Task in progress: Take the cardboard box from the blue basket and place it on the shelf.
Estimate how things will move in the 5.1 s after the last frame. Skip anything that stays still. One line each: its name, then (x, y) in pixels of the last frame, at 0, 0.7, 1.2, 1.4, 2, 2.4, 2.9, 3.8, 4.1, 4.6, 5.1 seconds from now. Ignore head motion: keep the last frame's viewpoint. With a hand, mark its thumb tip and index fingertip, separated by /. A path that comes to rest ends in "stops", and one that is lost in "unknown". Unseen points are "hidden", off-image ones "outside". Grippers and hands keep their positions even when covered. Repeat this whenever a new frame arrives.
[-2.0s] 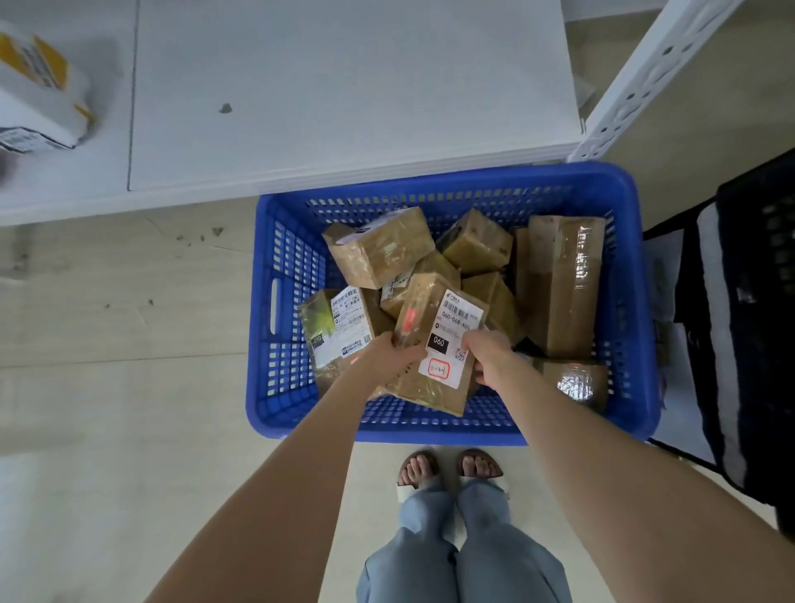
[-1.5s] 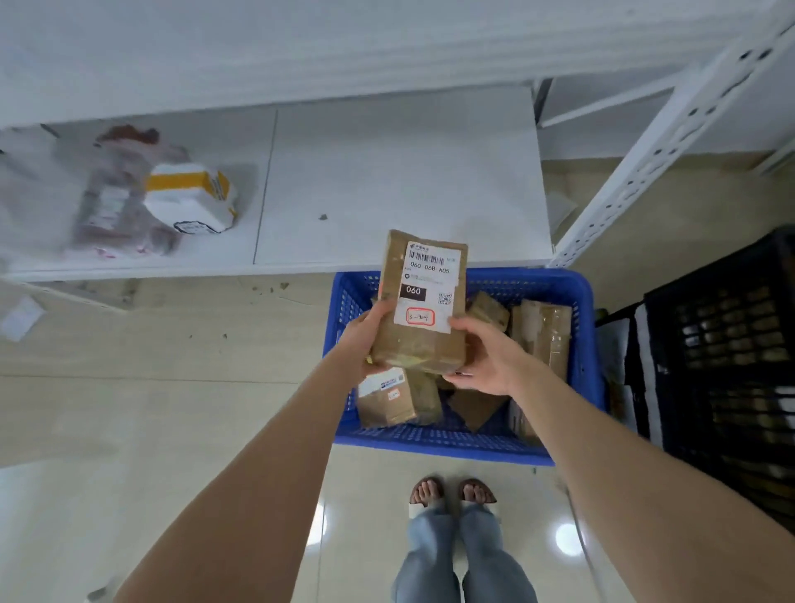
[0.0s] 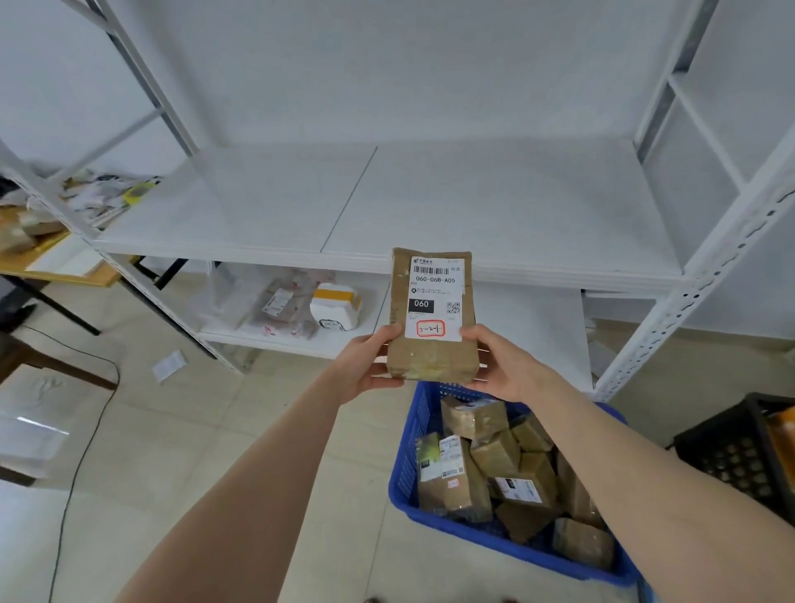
cardboard box with 060 label: (432, 316) (269, 278) (206, 210) (185, 194) (120, 166) (62, 144) outside outside outside outside outside
left hand: (402, 329)/(408, 343) (231, 294)/(246, 303) (172, 221)/(188, 233) (151, 204)/(169, 214) (90, 169)/(107, 181) (34, 160)/(56, 160) outside outside outside outside outside
right hand: (454, 337)/(451, 339) (283, 297)/(287, 300) (215, 225)/(218, 229) (194, 207)/(198, 213) (125, 183)/(133, 185) (60, 171)/(76, 163) outside outside outside outside outside

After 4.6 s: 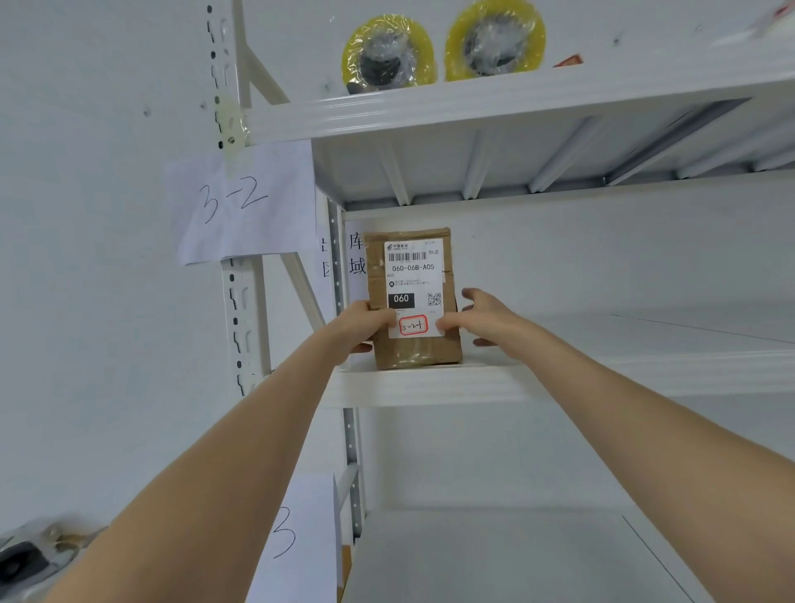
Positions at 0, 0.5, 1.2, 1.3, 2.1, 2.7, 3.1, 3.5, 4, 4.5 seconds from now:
left hand: (395, 322)/(394, 316) (397, 265)/(389, 219) (390, 271)/(385, 242) (390, 271)/(386, 243) (387, 273)/(386, 247) (391, 283)/(385, 233) (392, 297)/(387, 268) (427, 356)/(427, 323) (550, 477)/(551, 438) outside
right hand: (436, 323)/(461, 291) (438, 263)/(426, 222) (440, 263)/(431, 233) (439, 265)/(431, 233) (437, 270)/(430, 238) (445, 278)/(433, 232) (446, 303)/(447, 264) (474, 356)/(469, 319) (596, 498)/(585, 449) outside

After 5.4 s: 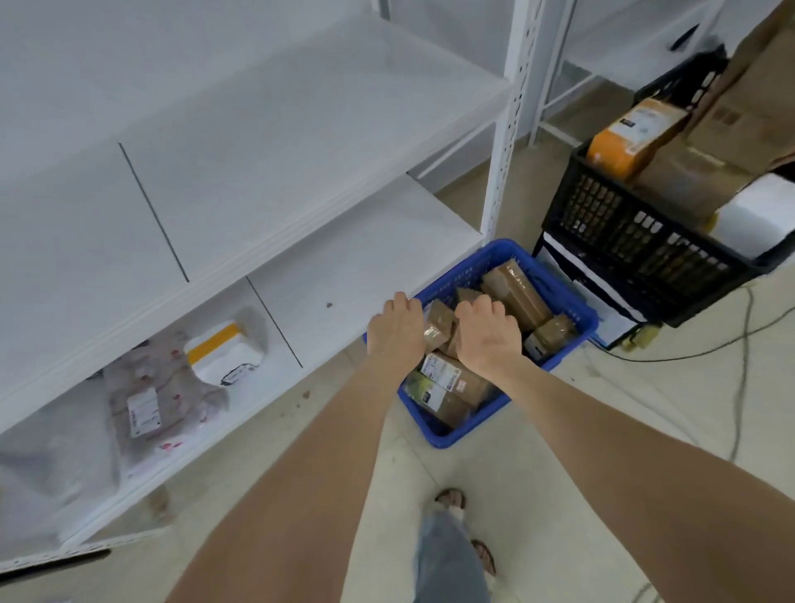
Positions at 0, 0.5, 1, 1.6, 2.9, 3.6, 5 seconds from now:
cardboard box with 010 label: (436, 323) (436, 323) (434, 313) (435, 326) (382, 236) (384, 216) (364, 234)
left hand: (410, 330)/(410, 308) (422, 322)/(414, 308) (425, 322)/(414, 319) (413, 329)/(416, 333) (371, 237)/(379, 252) (383, 224)/(396, 229) (356, 253)/(360, 259)
right hand: (463, 334)/(464, 307) (453, 309)/(448, 288) (435, 316)/(446, 301) (432, 314)/(444, 314) (423, 223)/(413, 231) (424, 198)/(412, 212) (410, 228)/(400, 236)

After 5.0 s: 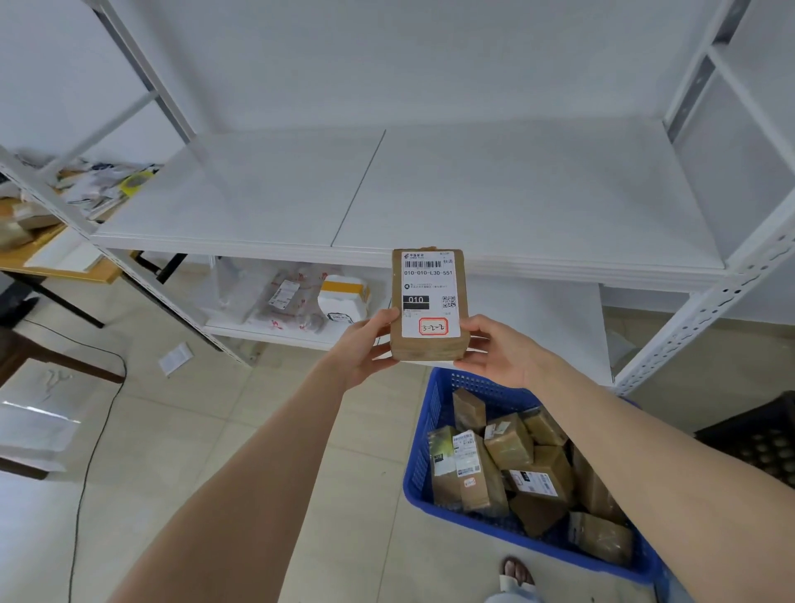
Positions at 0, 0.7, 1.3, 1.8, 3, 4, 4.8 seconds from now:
cardboard box with 010 label: (430, 303) (271, 238) (161, 144) (110, 93) outside outside outside
left hand: (397, 313)/(405, 318) (228, 255)/(244, 256) (119, 156)/(138, 153) (72, 103)/(91, 99) outside outside outside
right hand: (454, 326)/(449, 325) (294, 270)/(288, 257) (184, 171)/(179, 160) (127, 108)/(135, 111) outside outside outside

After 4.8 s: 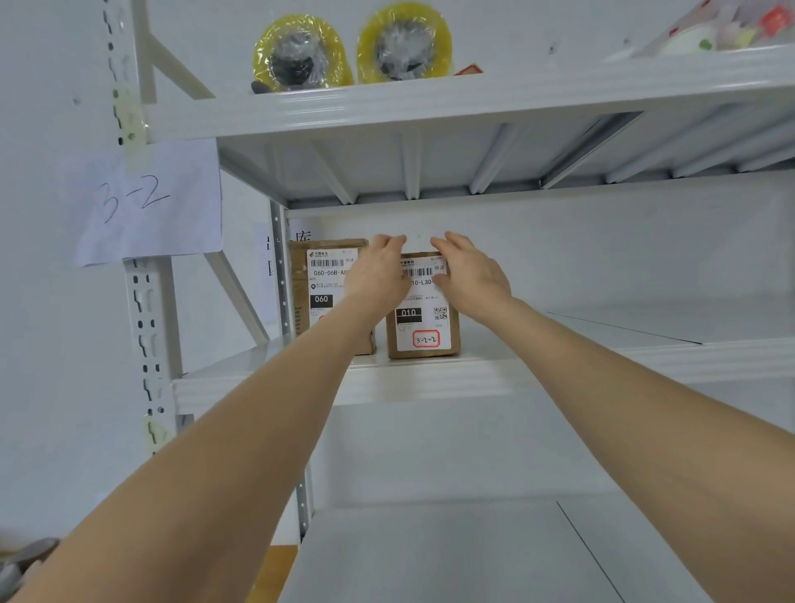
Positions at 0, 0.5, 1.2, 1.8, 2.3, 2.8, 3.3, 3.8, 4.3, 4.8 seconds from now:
left hand: (405, 271)/(401, 230) (402, 272)/(406, 252) (400, 271)/(411, 260) (402, 273)/(406, 254) (399, 277)/(405, 255) (400, 278)/(406, 256) (407, 278)/(409, 253) (564, 339)/(569, 310) outside outside
right hand: (439, 271)/(435, 232) (450, 276)/(440, 248) (454, 279)/(442, 253) (455, 276)/(444, 251) (459, 275)/(445, 252) (460, 280)/(444, 254) (457, 295)/(452, 254) (591, 345)/(592, 314) outside outside

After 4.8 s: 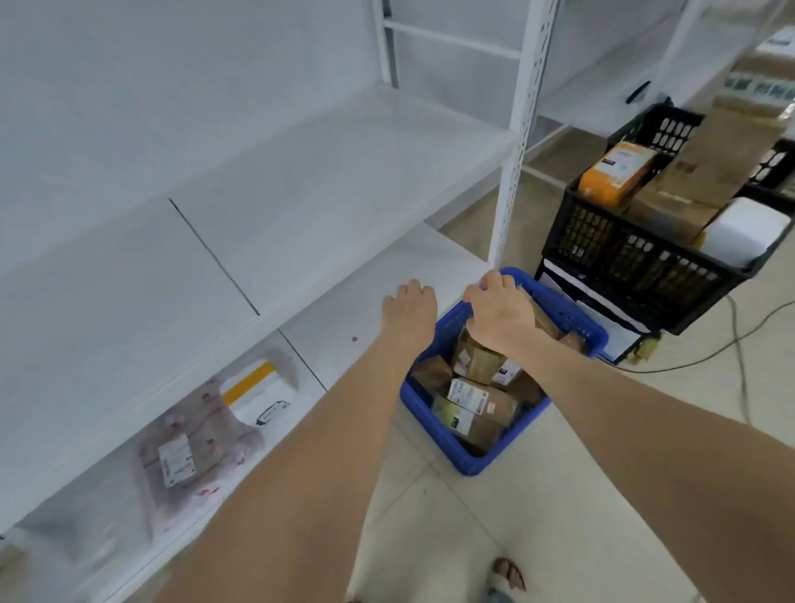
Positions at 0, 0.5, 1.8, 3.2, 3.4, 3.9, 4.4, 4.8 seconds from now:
squat taped cardboard box: (476, 359) (476, 359) (474, 360) (489, 234) (488, 225) (490, 212) (491, 226) (480, 227)
left hand: (418, 316)/(422, 295) (454, 319)/(451, 307) (464, 357)/(457, 360) (501, 258)/(456, 218) (498, 232)/(441, 222) (498, 207)/(443, 205) (458, 226)/(426, 212) (456, 231)/(426, 229)
right hand: (471, 311)/(469, 290) (496, 309)/(491, 292) (459, 350)/(480, 348) (492, 196)/(493, 236) (496, 188)/(492, 228) (497, 198)/(491, 214) (487, 190)/(473, 225) (477, 191)/(478, 217)

